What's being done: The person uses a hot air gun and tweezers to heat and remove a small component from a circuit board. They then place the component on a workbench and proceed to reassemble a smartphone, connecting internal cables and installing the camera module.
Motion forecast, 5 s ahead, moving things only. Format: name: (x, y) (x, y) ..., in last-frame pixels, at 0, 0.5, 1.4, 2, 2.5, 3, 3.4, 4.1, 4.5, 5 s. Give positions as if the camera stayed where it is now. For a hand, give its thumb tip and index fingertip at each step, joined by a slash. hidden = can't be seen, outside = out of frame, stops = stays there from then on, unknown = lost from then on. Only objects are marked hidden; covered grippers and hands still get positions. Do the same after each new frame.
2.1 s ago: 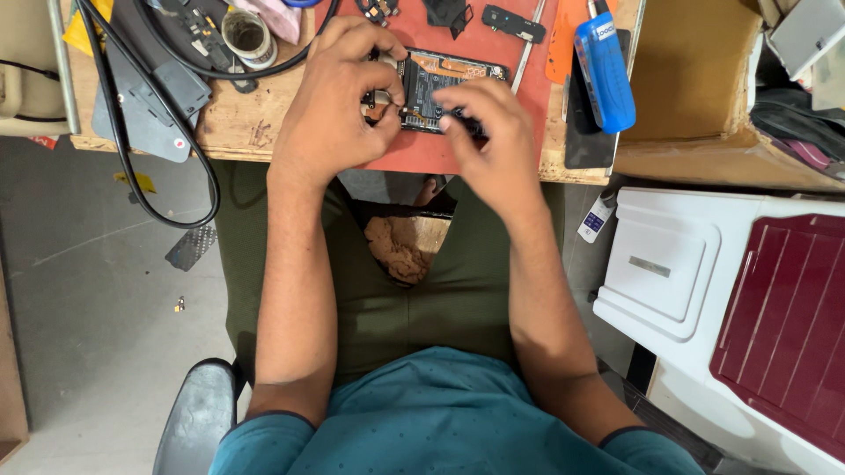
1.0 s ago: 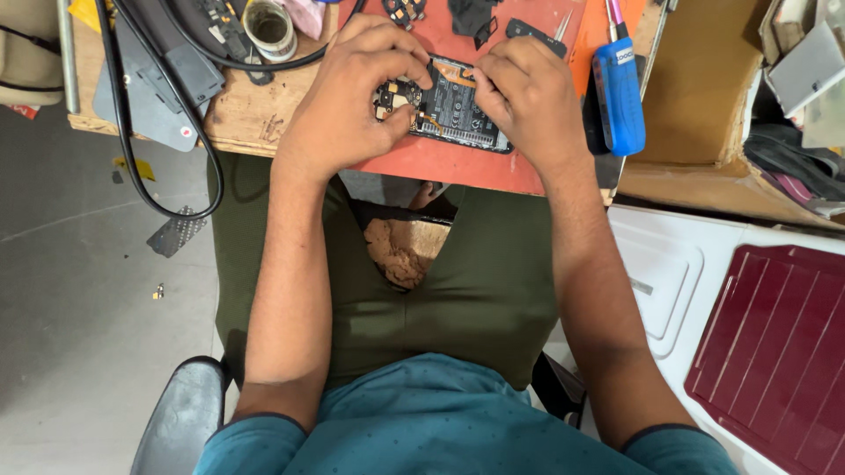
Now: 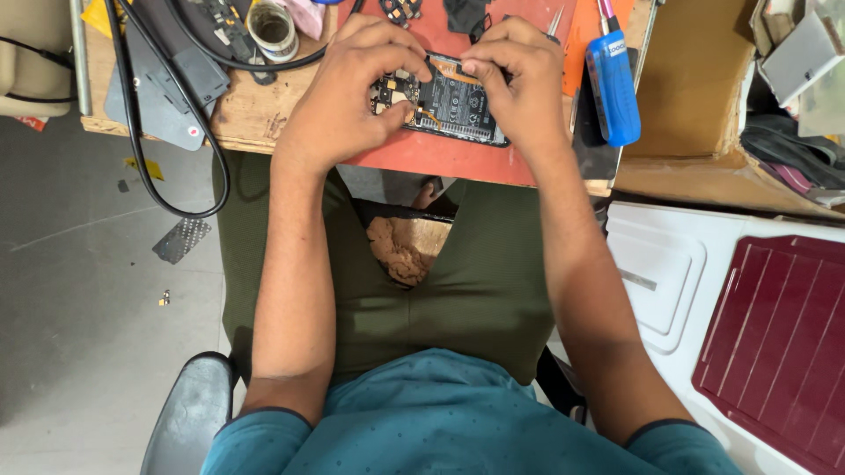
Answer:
opened smartphone: (438, 96) (467, 71) (465, 66) (470, 311) (467, 352) (458, 370) (460, 387) (471, 366) (454, 313) (516, 290)
left hand: (402, 109)/(417, 77) (437, 87)/(432, 49) (469, 115)/(462, 62) (517, 246)/(527, 224) (505, 298)/(521, 289) (506, 300)/(487, 304) (517, 328)/(514, 332) (516, 323)/(535, 331) (414, 246)/(454, 249) (475, 330)/(489, 249)
right hand: (464, 64)/(466, 55) (481, 59)/(487, 59) (484, 60)/(474, 90) (485, 294)/(473, 313) (477, 337)/(472, 358) (455, 366)/(454, 358) (463, 383)/(460, 392) (474, 366)/(472, 387) (518, 335)/(494, 326) (576, 281)/(579, 262)

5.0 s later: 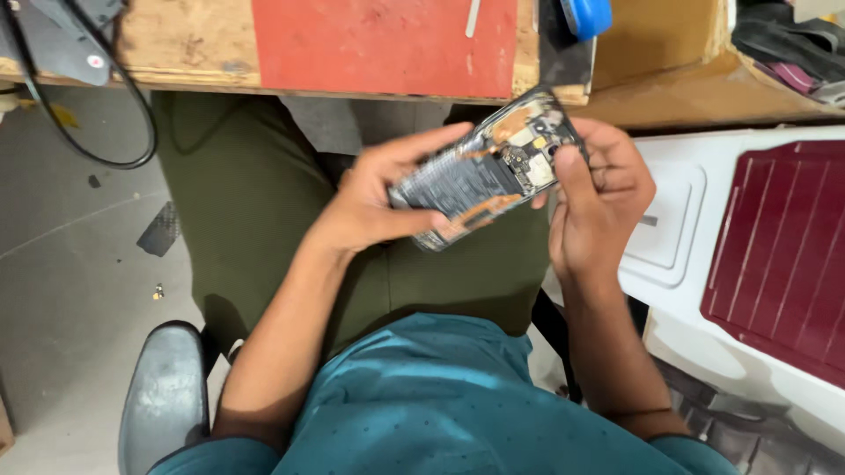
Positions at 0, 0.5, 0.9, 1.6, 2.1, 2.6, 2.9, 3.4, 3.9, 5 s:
opened smartphone: (486, 169) (444, 143) (476, 184) (501, 262) (486, 236) (491, 225) (476, 205) (498, 226) (472, 197) (462, 169)
left hand: (444, 221)/(450, 125) (457, 165)/(447, 129) (457, 204)/(449, 174) (470, 249)/(466, 220) (468, 239)/(456, 211) (465, 234)/(452, 203) (452, 229)/(448, 198) (462, 235)/(458, 204) (455, 221)/(447, 192) (443, 194)/(445, 169)
right hand: (553, 147)/(555, 126) (465, 145)/(466, 109) (476, 189)/(478, 153) (497, 256)/(507, 226) (484, 252)/(489, 203) (474, 210)/(494, 190) (482, 210)/(486, 174) (480, 227)/(491, 201) (482, 204)/(480, 175) (459, 188)/(476, 138)

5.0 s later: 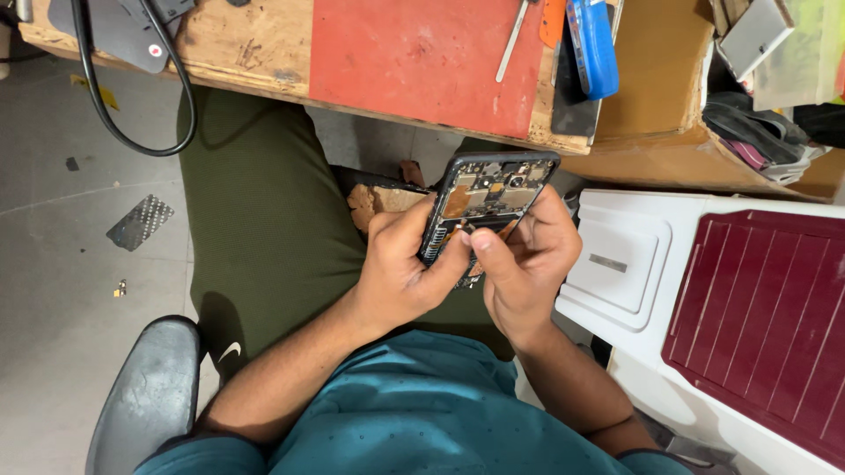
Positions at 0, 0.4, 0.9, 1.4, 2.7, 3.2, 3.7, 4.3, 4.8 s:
opened smartphone: (485, 211) (484, 216) (490, 226) (498, 227) (464, 205) (474, 207) (478, 205) (484, 208) (445, 201)
left hand: (465, 231)/(470, 210) (465, 239)/(470, 210) (469, 250)/(469, 223) (468, 249)/(465, 224) (440, 212)/(455, 187) (447, 217)/(454, 200) (455, 224)/(452, 207) (460, 230)/(456, 210) (426, 184)/(438, 178)
right hand: (482, 228)/(499, 186) (478, 222)/(496, 194) (481, 235)/(497, 197) (478, 237)/(494, 211) (470, 204)/(470, 167) (463, 209)/(473, 178) (461, 211)/(469, 194) (466, 219)/(470, 202) (449, 205)/(452, 162)

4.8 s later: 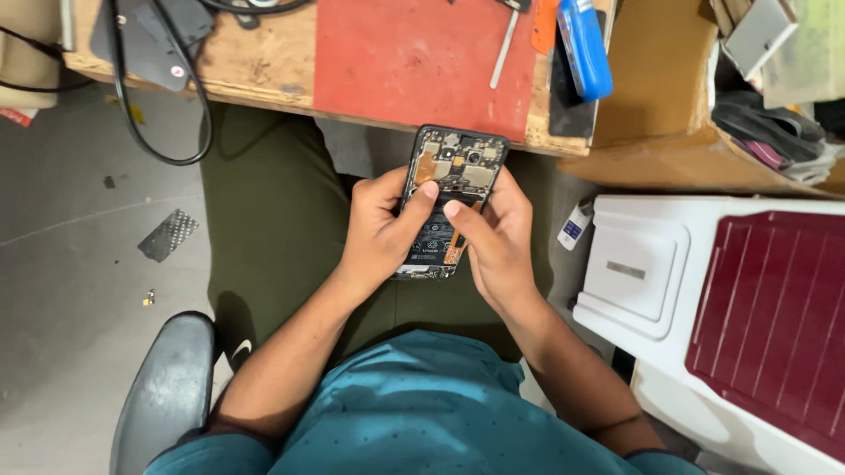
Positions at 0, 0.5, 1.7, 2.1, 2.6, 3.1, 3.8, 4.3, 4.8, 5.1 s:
opened smartphone: (446, 202) (411, 125) (489, 3) (435, 49) (440, 32) (448, 45) (440, 35) (447, 29) stops
left hand: (429, 186)/(441, 180) (386, 126)/(405, 155) (454, 98)/(443, 47) (411, 91)/outside (404, 76)/outside (416, 90)/outside (435, 86)/(456, 3) (430, 93)/outside (421, 79)/outside (431, 59)/outside
right hand: (449, 205)/(452, 165) (461, 132)/(462, 105) outside (486, 12)/(469, 1) (496, 6)/outside (472, 48)/(485, 3) outside outside outside outside

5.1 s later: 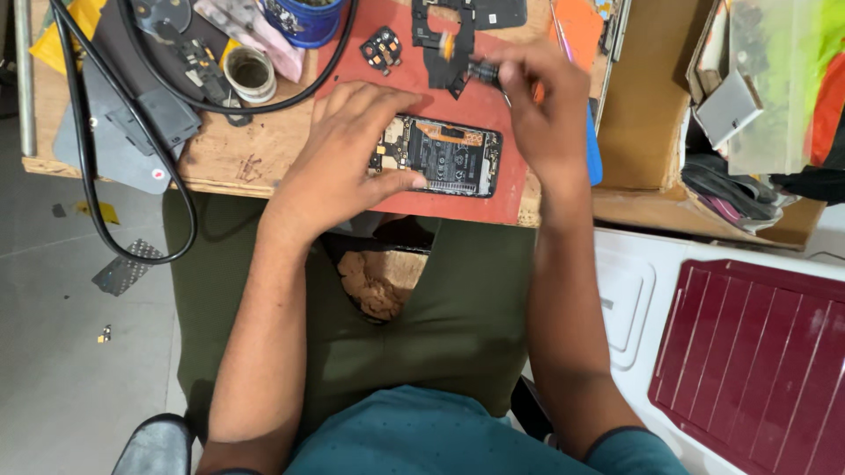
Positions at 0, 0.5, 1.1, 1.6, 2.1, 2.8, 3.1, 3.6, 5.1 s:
black flex ribbon cable: (481, 69) (449, 130) (438, 126) (429, 133) (431, 134) (449, 143) stops
left hand: (419, 182)/(419, 101) (412, 131)/(406, 118) (405, 123)/(407, 111) (402, 128)/(403, 112) (405, 128)/(402, 112) (404, 130)/(407, 116) (405, 125)/(403, 112) (439, 121)/(413, 120) (464, 159)/(473, 148)
right hand: (503, 72)/(497, 63) (473, 137)/(462, 128) (435, 152)/(424, 124) (440, 154)/(422, 138) (451, 151)/(434, 137) (493, 162)/(495, 145) (494, 163)/(491, 147) (493, 167)/(489, 150) (482, 169)/(484, 151)

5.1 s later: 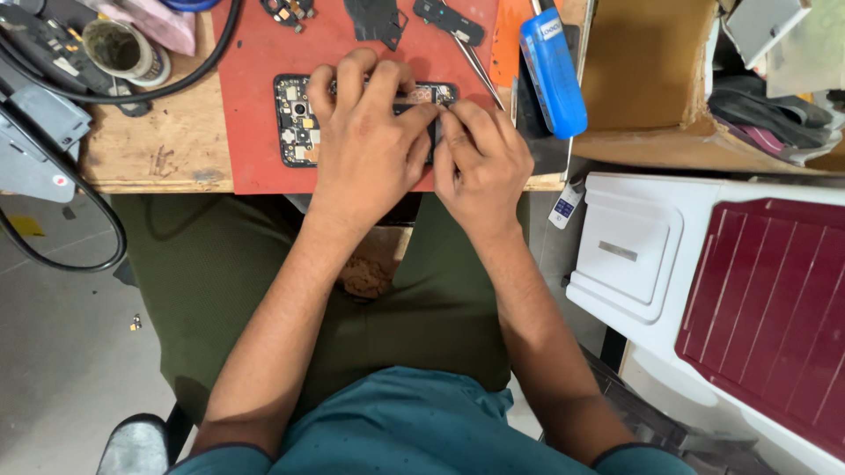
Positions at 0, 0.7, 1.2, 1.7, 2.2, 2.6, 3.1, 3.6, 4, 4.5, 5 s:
left hand: (420, 127)/(428, 113) (422, 121)/(422, 112) (423, 117)/(426, 111) (427, 120)/(425, 113) (424, 124)/(423, 109) (295, 81)/(289, 69) (420, 128)/(429, 116) (426, 125)/(437, 111) (428, 120)/(435, 105) (435, 123)/(433, 113) (436, 123)/(435, 108)
right hand: (447, 135)/(444, 115) (460, 135)/(450, 112) (464, 128)/(450, 108) (467, 131)/(448, 105) (463, 134)/(445, 107) (466, 135)/(443, 112) (471, 125)/(463, 111) (464, 135)/(454, 116) (467, 137)/(453, 114) stops

